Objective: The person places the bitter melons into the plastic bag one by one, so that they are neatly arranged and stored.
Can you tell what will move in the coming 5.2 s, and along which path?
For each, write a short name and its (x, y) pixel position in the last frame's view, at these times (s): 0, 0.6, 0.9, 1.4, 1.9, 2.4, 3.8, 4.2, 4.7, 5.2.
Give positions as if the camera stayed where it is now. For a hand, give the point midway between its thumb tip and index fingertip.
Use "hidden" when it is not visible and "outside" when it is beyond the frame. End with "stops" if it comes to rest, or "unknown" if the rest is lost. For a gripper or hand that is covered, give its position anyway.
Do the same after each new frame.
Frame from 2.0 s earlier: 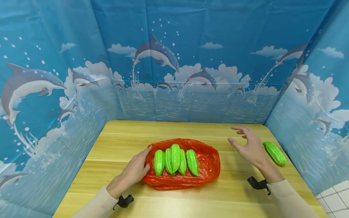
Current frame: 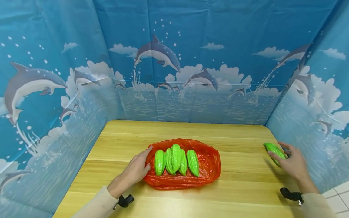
green bitter melon: (275, 154) (276, 154) (276, 154) (276, 154) (275, 153) (271, 150) (251, 140) (243, 140) (236, 141) (233, 141)
right hand: (281, 146) (284, 151) (284, 152) (285, 153) (284, 152) (281, 149) (263, 140) (255, 139) (246, 137) (246, 135)

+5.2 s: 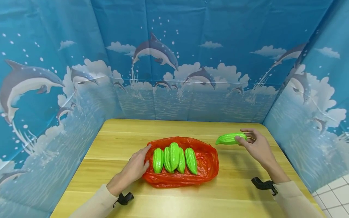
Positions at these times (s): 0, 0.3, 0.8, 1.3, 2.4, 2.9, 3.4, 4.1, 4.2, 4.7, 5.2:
green bitter melon: (231, 139) (228, 138) (223, 139) (218, 140) (202, 145) (197, 148) (192, 151) (187, 156) stops
right hand: (243, 133) (242, 132) (235, 131) (230, 131) (210, 133) (202, 135) (195, 139) (189, 144) (188, 144) (189, 144) (192, 143)

